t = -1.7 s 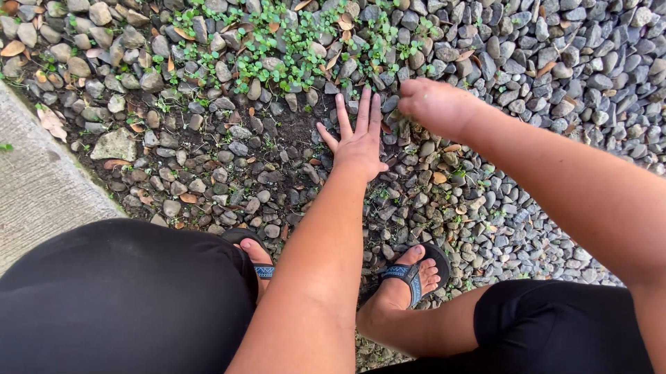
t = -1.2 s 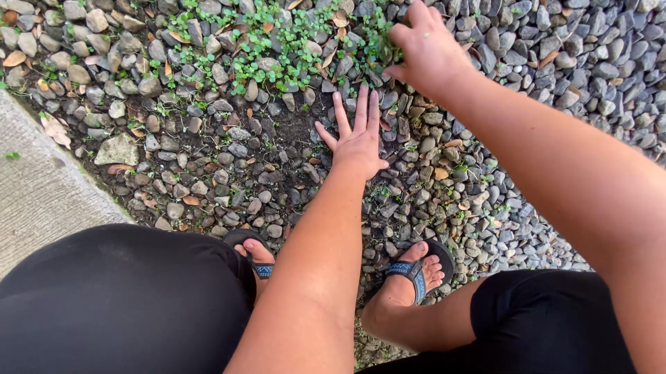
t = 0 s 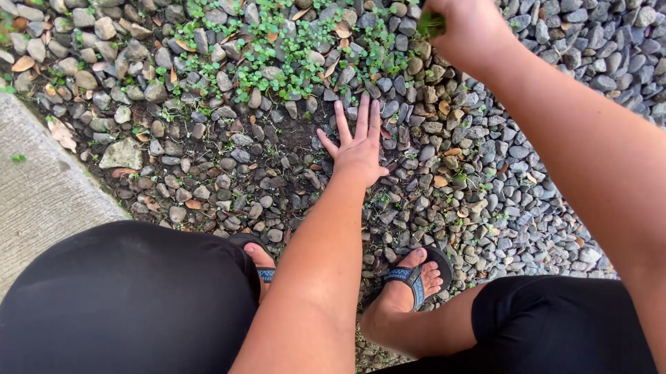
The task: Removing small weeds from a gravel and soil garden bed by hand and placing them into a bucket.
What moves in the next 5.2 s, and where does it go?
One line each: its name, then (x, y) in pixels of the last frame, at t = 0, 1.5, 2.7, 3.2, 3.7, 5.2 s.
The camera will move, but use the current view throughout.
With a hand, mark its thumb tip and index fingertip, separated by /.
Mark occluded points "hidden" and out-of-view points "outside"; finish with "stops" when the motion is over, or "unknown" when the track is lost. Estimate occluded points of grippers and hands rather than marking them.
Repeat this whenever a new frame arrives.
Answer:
bunch of small green weeds: (430, 24) (418, 76) (486, 103) (465, 94) (409, 39) (377, 41)
right hand: (427, 44)/(424, 30) (433, 80)/(419, 64) (477, 116)/(484, 99) (472, 95)/(463, 84) (413, 47)/(409, 31) (382, 52)/(378, 32)

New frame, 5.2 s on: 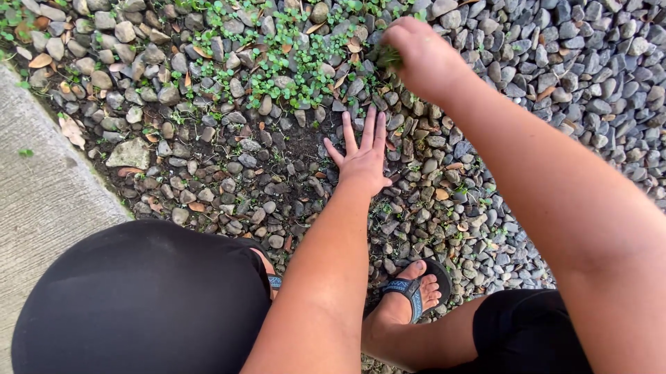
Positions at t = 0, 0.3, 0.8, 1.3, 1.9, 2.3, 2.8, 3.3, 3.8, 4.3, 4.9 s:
bunch of small green weeds: (388, 57) (389, 70) (408, 33) (374, 10) (378, 52) (410, 69) (405, 69) (382, 83) (394, 35) (388, 66) outside
left hand: (392, 188)/(382, 113) (392, 189)/(382, 114) (393, 188)/(382, 113) (392, 188)/(381, 113) (390, 188)/(380, 114) (390, 187)/(381, 113) (390, 187)/(380, 112) (391, 186)/(381, 112) (390, 188)/(381, 113) (390, 186)/(380, 114) outside
right hand: (392, 67)/(389, 48) (402, 66)/(391, 63) (418, 38)/(415, 20) (388, 17)/(380, 1) (383, 70)/(373, 44) (410, 83)/(397, 63) (413, 70)/(405, 62) (393, 88)/(384, 76) (413, 37)/(395, 19) (402, 77)/(390, 57) outside

